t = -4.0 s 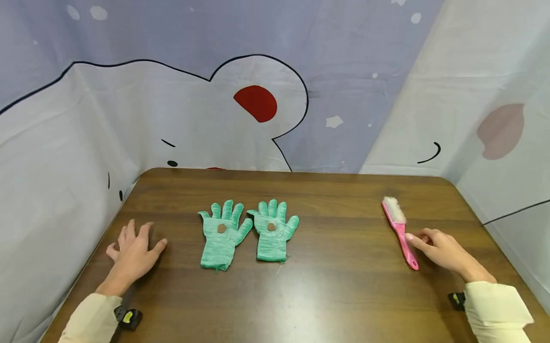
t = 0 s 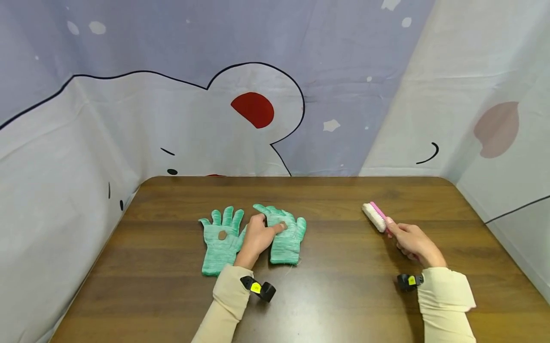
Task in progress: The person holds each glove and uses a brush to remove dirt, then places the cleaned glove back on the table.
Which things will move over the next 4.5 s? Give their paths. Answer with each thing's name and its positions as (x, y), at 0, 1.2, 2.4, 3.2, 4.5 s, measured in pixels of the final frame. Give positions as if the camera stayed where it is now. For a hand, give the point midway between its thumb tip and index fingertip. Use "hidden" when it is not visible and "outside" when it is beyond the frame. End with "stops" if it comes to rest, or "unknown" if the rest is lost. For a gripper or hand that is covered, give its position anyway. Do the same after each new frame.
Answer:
green knit glove: (286, 233) (291, 224) (296, 213) (290, 217) (291, 213)
pink brush with white bristles: (385, 223) (397, 197) (329, 206) (308, 210) (314, 207)
left hand: (277, 225) (281, 219) (291, 208) stops
right hand: (385, 228) (393, 200) (319, 200) (298, 209) (305, 204)

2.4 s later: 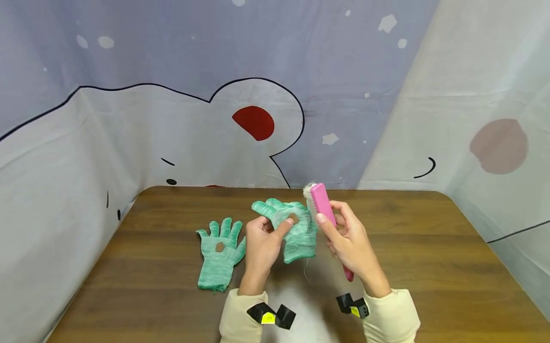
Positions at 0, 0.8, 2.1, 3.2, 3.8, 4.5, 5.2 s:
green knit glove: (295, 225) (289, 228) (289, 225) (288, 227) (285, 225) (284, 224) (290, 225)
pink brush with white bristles: (327, 218) (307, 222) (312, 219) (309, 222) (312, 223) (312, 223) (317, 220)
left hand: (289, 220) (285, 221) (287, 218) (284, 213) (279, 209) (274, 209) (279, 208)
right hand: (318, 212) (297, 221) (304, 216) (302, 220) (302, 221) (303, 223) (308, 219)

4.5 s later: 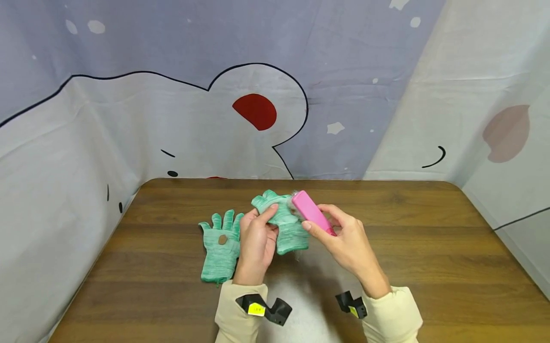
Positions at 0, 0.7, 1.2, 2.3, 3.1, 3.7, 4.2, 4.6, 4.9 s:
left hand: (277, 202) (282, 202) (279, 202) (272, 197) (269, 198) (266, 197) stops

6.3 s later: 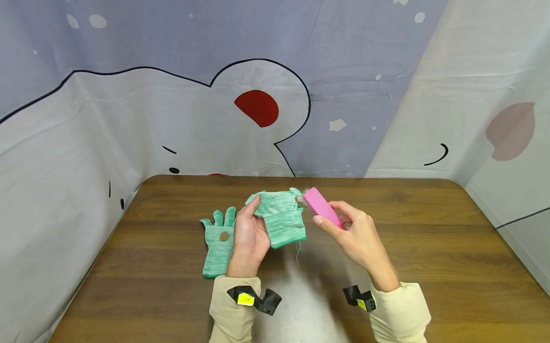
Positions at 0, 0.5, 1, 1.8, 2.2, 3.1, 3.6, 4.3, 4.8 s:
green knit glove: (281, 213) (283, 213) (285, 214) (287, 215) (287, 208) hidden hidden (266, 214) (268, 210)
pink brush with white bristles: (326, 212) (328, 212) (337, 209) (314, 216) (317, 213) (309, 218) stops
left hand: (262, 193) (264, 195) (267, 195) (276, 198) (283, 218) unknown
right hand: (318, 213) (321, 214) (331, 211) (305, 217) (309, 215) (301, 221) stops

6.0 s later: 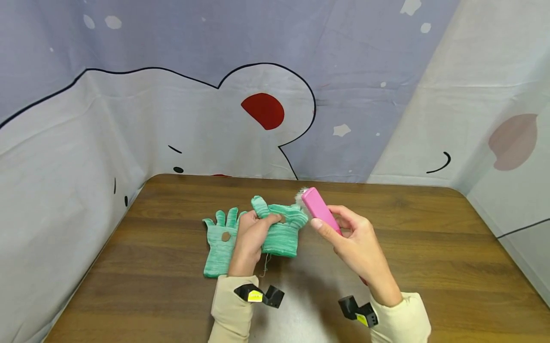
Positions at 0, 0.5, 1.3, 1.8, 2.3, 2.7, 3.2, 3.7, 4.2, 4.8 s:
pink brush with white bristles: (324, 214) (315, 218) (312, 220) (313, 221) (315, 219) (316, 219) (321, 220) (313, 222) (314, 221) (319, 219)
left hand: (276, 218) (290, 207) (289, 205) (287, 205) (286, 201) (282, 201) stops
right hand: (315, 217) (307, 220) (303, 221) (307, 220) (309, 220) (311, 221) (315, 220) (308, 222) (309, 221) (313, 219)

